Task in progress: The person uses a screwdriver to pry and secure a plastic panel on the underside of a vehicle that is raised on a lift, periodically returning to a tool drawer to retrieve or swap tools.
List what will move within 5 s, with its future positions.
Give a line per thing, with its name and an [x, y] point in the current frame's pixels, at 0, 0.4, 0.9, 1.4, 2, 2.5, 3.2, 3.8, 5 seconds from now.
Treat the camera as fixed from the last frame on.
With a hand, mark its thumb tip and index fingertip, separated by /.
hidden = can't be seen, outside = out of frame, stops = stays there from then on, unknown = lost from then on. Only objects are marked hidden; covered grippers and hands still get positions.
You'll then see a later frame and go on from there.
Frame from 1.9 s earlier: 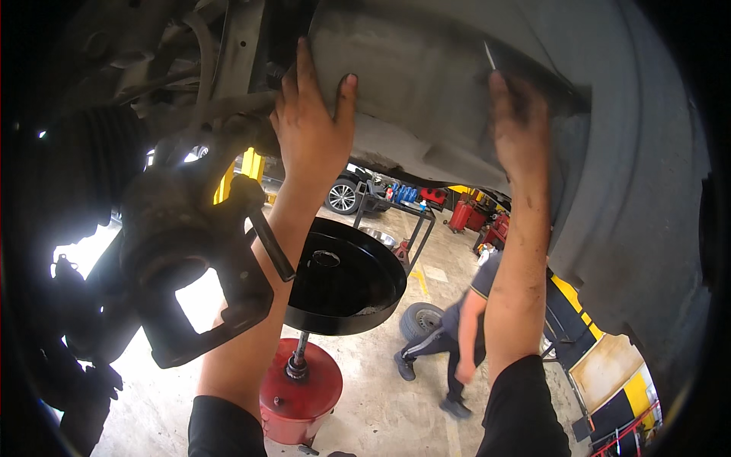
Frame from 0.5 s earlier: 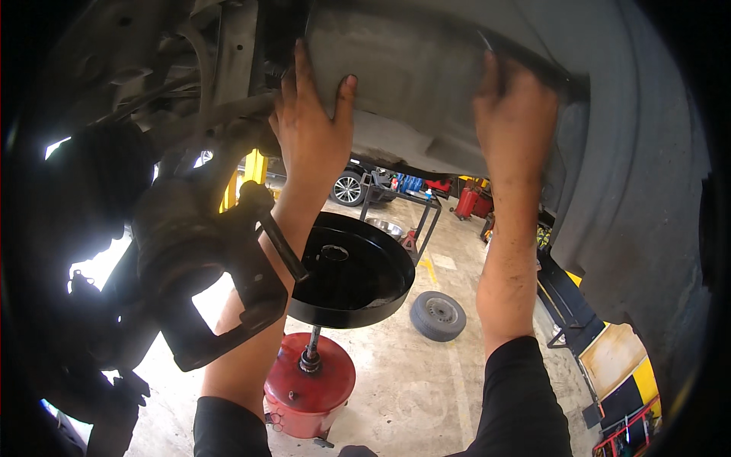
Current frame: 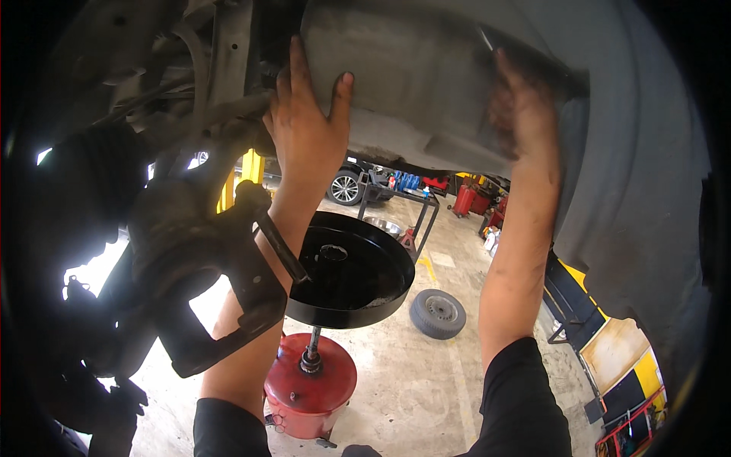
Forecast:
left hand: [350, 81]/[293, 43] [348, 79]/[290, 41] [347, 79]/[290, 40] [348, 79]/[291, 43] [345, 77]/[289, 44] [346, 79]/[291, 40] [385, 249]/[368, 244] outside unknown
right hand: [501, 55]/[486, 68] [484, 53]/[492, 73] [489, 51]/[488, 58] [499, 60]/[491, 69] [501, 54]/[508, 54] [493, 54]/[492, 54] [480, 129]/[480, 113] outside unknown

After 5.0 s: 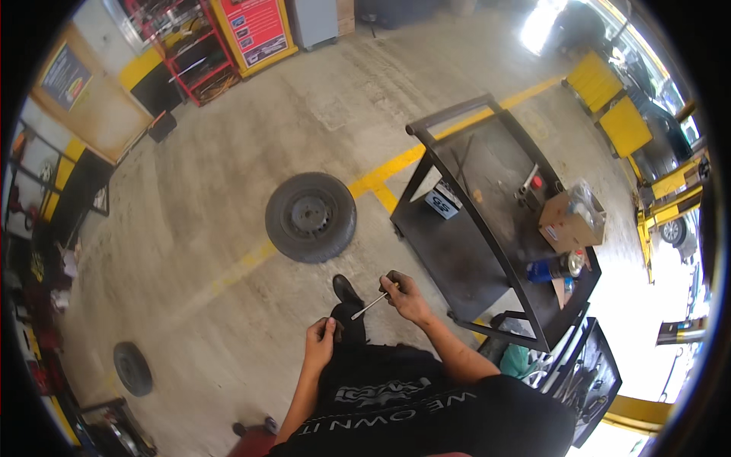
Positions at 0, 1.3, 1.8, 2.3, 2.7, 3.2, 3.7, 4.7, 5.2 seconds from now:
small flathead screwdriver: [376, 300] [406, 40] [442, 124] [480, 106] [546, 94] [581, 118] [607, 139] [635, 179] [650, 185]
left hand: [334, 318]/[339, 331] [396, 27]/[394, 29] [453, 17]/[451, 21] [486, 43]/[482, 45] [474, 50]/[470, 52] [564, 70]/[562, 70] [574, 94]/[571, 94] [654, 138]/[653, 139] [657, 139]/[656, 140]
right hand: [381, 279]/[381, 288] [413, 35]/[411, 40] [439, 107]/[440, 112] [482, 93]/[480, 100] [550, 84]/[547, 87] [559, 105]/[555, 107] [610, 132]/[607, 134] [637, 174]/[636, 177] [651, 177]/[651, 180]

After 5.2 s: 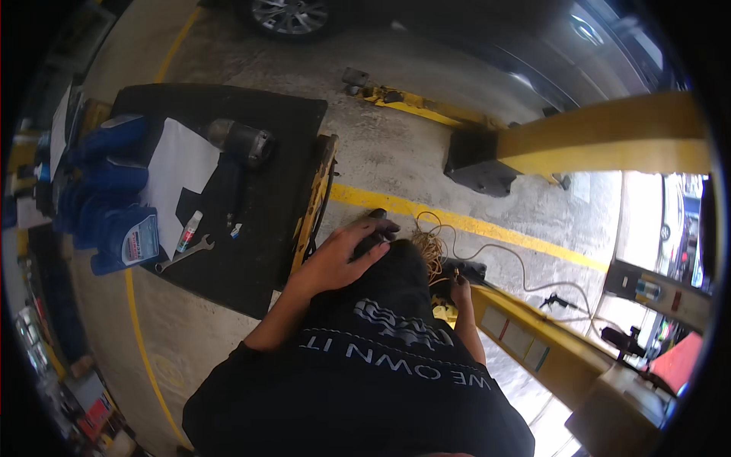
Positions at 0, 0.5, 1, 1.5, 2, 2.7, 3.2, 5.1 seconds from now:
small flathead screwdriver: [458, 275] [453, 159] [434, 57] [294, 34] [236, 69] [221, 95] [235, 89] hidden
large screwdriver with black and green handle: hidden hidden hidden hidden [255, 95] [255, 95] [255, 95] [344, 83]
tool cabinet drawer: hidden [262, 105] [251, 108] [244, 105] [236, 88] [238, 82] [240, 82] [274, 66]
left hand: [386, 249]/[392, 231] [330, 62]/[329, 63] [270, 149]/[269, 148] [282, 133]/[275, 132] [305, 91]/[300, 87] [302, 79]/[298, 80] [301, 80]/[299, 79] [365, 113]/[357, 119]
right hand: [452, 277]/[455, 278] [461, 151]/[460, 156] [423, 53]/[423, 58] [288, 27]/[290, 31] [226, 66]/[230, 68] [206, 87]/[201, 98] [207, 81]/[205, 96] [337, 65]/[346, 65]

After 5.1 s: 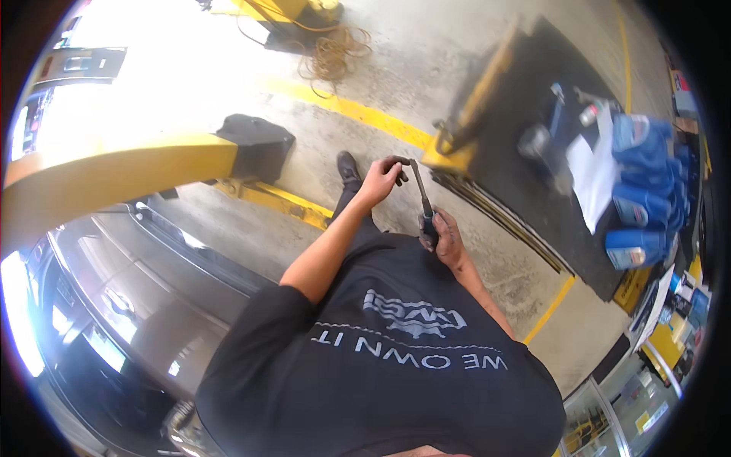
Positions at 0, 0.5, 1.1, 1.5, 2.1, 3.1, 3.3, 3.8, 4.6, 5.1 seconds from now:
large screwdriver with black and green handle: [425, 202] [355, 40] outside outside hidden hidden hidden hidden hidden hidden
left hand: [402, 168]/[409, 166] outside/[337, 2] outside outside unknown
right hand: [436, 218]/[423, 221] [367, 51]/[359, 67] outside outside unknown

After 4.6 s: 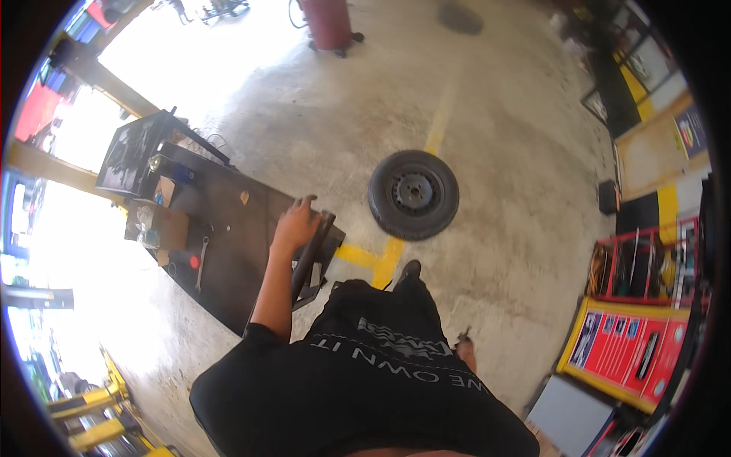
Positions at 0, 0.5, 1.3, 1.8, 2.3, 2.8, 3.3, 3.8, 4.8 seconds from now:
large screwdriver with black and green handle: [465, 336] [490, 166] [377, 41] outside outside outside stops
left hand: [318, 217]/[312, 201] [346, 157]/[343, 159] outside outside outside outside outside outside outside
right hand: [461, 331]/[455, 338] [489, 167]/[488, 177] [374, 42]/[378, 48] outside outside outside outside outside outside

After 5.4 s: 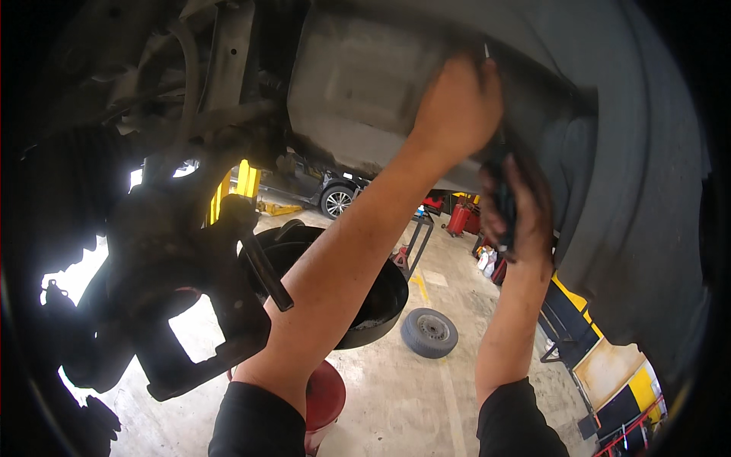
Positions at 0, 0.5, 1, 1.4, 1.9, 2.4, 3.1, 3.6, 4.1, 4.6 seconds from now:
large screwdriver with black and green handle: [500, 143] [496, 120] [500, 121] [497, 137] [426, 350] outside hidden hidden hidden hidden
left hand: [488, 64]/[475, 76] [483, 62]/[474, 74] [484, 62]/[475, 76] [487, 66]/[475, 74] [404, 297]/[384, 279] unknown
right hand: [509, 154]/[495, 131] [493, 143]/[504, 117] [492, 141]/[486, 130] [494, 143]/[481, 133] [420, 328]/[396, 327] outside unknown

